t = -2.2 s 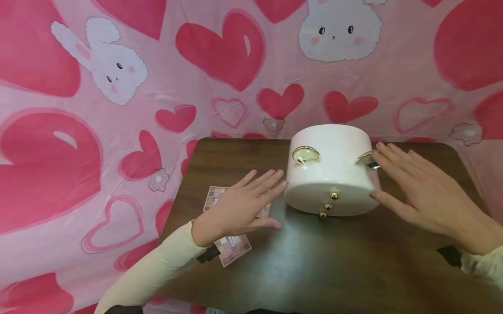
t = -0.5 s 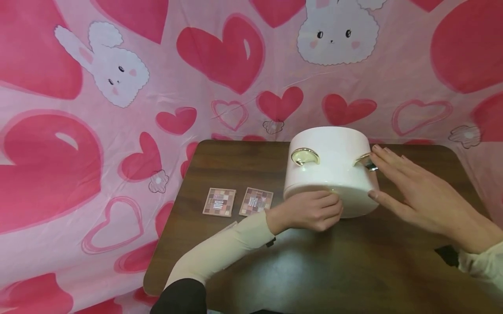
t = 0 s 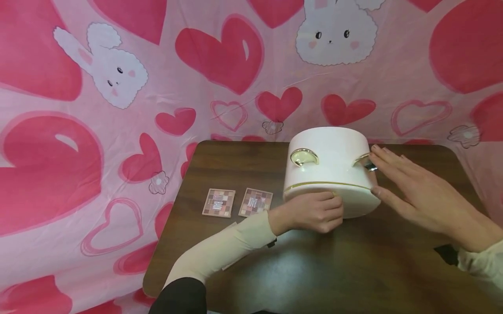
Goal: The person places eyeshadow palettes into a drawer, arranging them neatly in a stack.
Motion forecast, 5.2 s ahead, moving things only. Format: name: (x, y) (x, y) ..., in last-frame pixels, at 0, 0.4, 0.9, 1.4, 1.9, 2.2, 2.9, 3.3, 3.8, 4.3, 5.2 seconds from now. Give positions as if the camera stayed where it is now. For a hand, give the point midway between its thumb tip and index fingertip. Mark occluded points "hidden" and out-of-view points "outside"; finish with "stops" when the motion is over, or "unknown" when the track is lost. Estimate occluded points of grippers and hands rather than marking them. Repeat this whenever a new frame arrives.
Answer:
white organizer drawer with gold knob: (333, 191) (333, 198) (334, 207) (335, 214) stops
square eyeshadow palette: (255, 203) (255, 203) (255, 203) (255, 203) (255, 203) (255, 203) (255, 203) (255, 203) (255, 203) (257, 202) (245, 188)
left hand: (342, 216) (346, 232) (345, 253) (345, 268) (341, 273) (341, 276) (301, 241) (263, 207) (256, 205) (257, 209) (241, 197)

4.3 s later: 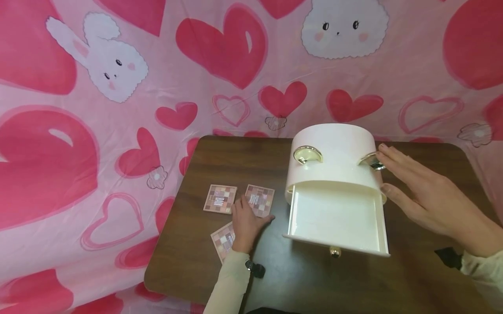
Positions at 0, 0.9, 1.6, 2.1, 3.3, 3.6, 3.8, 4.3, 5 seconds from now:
square eyeshadow palette: (258, 201) (244, 189) (261, 181) (288, 182) (325, 214) (324, 215) (321, 217) (322, 221) (318, 221)
left hand: (258, 207) (241, 195) (252, 191) (277, 192) (317, 217) (317, 217) (318, 218) (321, 223) (318, 225)

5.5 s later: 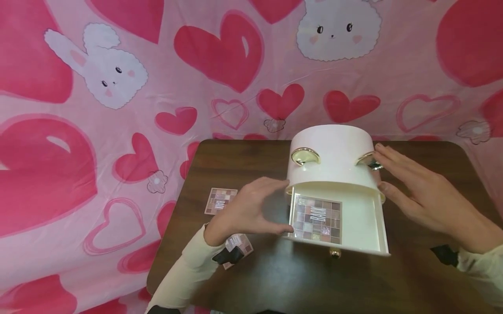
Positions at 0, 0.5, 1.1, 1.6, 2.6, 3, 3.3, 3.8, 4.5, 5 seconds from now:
square eyeshadow palette: (221, 201) (221, 201) (221, 201) (221, 201) (223, 200) (223, 201) (223, 197) (223, 189) (247, 184) (275, 188)
left hand: (291, 208) (250, 193) (226, 188) (220, 197) (221, 211) (218, 211) (215, 206) (213, 197) (234, 194) (258, 196)

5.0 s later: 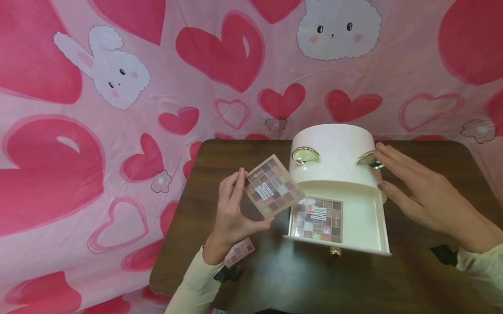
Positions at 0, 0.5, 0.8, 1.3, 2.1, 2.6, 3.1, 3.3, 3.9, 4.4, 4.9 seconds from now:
square eyeshadow palette: (272, 187) (293, 196) (302, 198) (314, 205) (320, 213) (320, 215) stops
left hand: (258, 195) (278, 201) (285, 202) (299, 206) (313, 210) (312, 212) (301, 212) (289, 208) (252, 219) (234, 233) (228, 249)

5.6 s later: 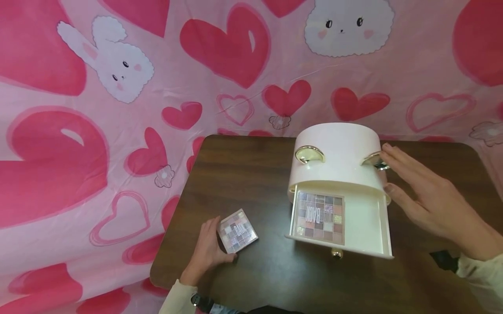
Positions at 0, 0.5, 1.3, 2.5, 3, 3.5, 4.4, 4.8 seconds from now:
square eyeshadow palette: (237, 231) (240, 216) (270, 200) (327, 213) (328, 216) stops
left hand: (227, 238) (230, 222) (256, 206) (308, 211) (316, 213) (316, 212) (337, 243) (348, 263)

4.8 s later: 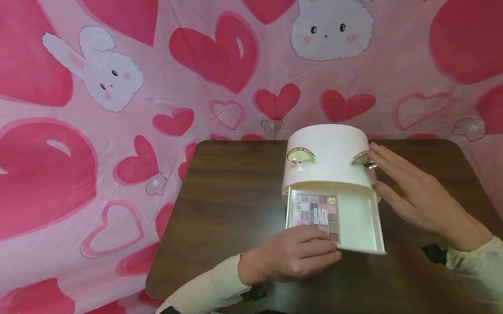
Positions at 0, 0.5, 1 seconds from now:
left hand: (339, 261) (344, 281) (339, 288)

